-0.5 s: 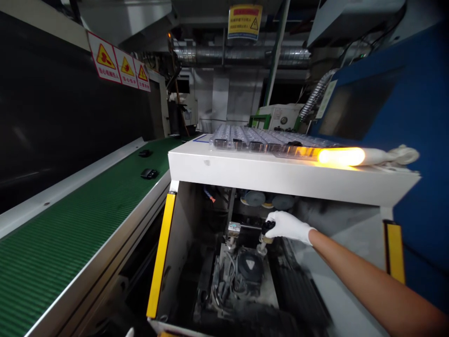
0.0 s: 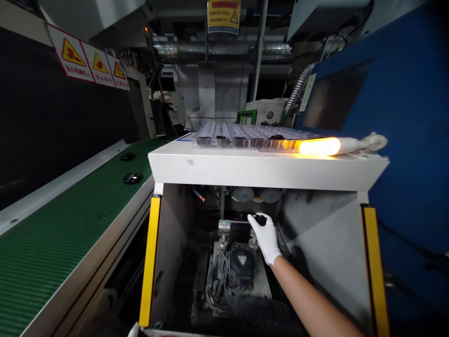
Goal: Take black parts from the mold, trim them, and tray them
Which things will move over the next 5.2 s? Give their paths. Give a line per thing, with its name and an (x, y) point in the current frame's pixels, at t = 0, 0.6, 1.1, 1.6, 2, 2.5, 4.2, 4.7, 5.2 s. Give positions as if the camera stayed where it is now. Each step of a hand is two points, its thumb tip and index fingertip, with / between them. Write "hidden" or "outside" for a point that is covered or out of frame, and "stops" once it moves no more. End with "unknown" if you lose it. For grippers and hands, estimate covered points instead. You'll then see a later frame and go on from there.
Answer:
black plastic part: hidden (187, 274) (222, 215) (222, 217) (224, 218) (223, 213) (227, 218) stops
right hand: (250, 216)/(255, 215) (250, 219)/(257, 217) (269, 260)/(270, 252) (266, 272)/(263, 263) (269, 272)/(266, 262) (264, 265)/(259, 256) (235, 218)/(230, 214) stops

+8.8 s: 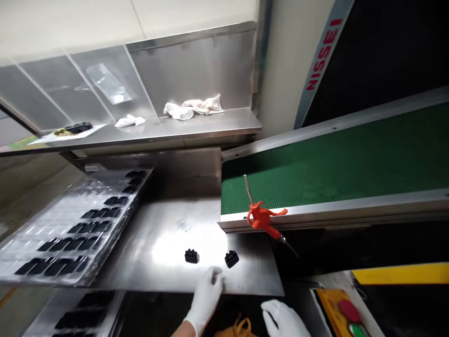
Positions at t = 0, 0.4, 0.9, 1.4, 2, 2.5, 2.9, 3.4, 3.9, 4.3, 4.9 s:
black plastic part: (192, 256) (192, 256) (193, 257) (195, 283) (209, 313) (180, 284) (170, 269) (172, 261) (168, 264) (175, 266) (174, 272)
black plastic part: (232, 258) (232, 258) (230, 259) (218, 273) (237, 302) (198, 278) (202, 265) (197, 267) (192, 279) (194, 276) (201, 280)
left hand: (221, 275)/(221, 276) (189, 266)/(182, 250) (195, 261)/(193, 258) (200, 285)/(199, 284) (201, 290)/(224, 299) (179, 267)/(199, 274) (170, 255)/(187, 258) (173, 269)/(185, 252) (174, 268)/(184, 269) (173, 261)/(184, 269) (173, 265)/(186, 261)

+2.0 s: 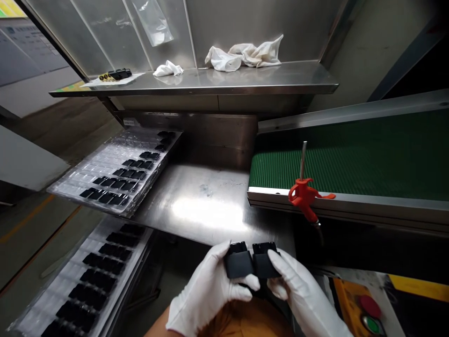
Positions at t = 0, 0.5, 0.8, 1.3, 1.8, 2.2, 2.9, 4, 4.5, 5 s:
black plastic part: (239, 261) (211, 232) (203, 217) (204, 210) (200, 213) (206, 216) (205, 220) (202, 217) (204, 223) (203, 224)
black plastic part: (266, 260) (232, 231) (232, 223) (227, 223) (220, 232) (222, 230) (231, 236) (231, 227) (228, 228) (225, 229)
left hand: (231, 241)/(253, 255) (209, 218)/(228, 228) (202, 206)/(218, 212) (205, 217)/(216, 207) (206, 217)/(213, 221) (203, 211)/(213, 221) (205, 215)/(217, 214) (199, 207)/(217, 210) (214, 227)/(212, 207) (211, 235)/(210, 206)
right hand: (269, 251)/(265, 270) (222, 233)/(227, 227) (226, 220)/(228, 221) (215, 224)/(231, 209) (225, 223)/(226, 213) (228, 220)/(218, 221) (237, 222)/(231, 212) (232, 220)/(248, 214) unknown

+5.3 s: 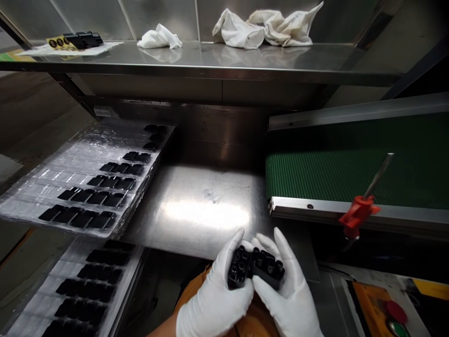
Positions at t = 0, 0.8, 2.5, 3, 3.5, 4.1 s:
black plastic part: (239, 267) (219, 249) (221, 287) (221, 285) (221, 280) (226, 281)
black plastic part: (267, 268) (257, 229) (264, 227) stops
red air blow gun: (358, 213) (358, 213) (271, 315) (270, 310) (273, 306) (269, 300)
left hand: (254, 279)/(243, 232) (225, 246)/(226, 239) (229, 275)/(226, 277) (229, 269)/(226, 275) (232, 290)/(226, 276) (226, 297)/(231, 284)
right hand: (254, 273)/(275, 232) (254, 231)/(258, 215) (285, 318)/(277, 309) (286, 319)/(279, 311) (292, 319)/(284, 311) (288, 316)/(281, 308)

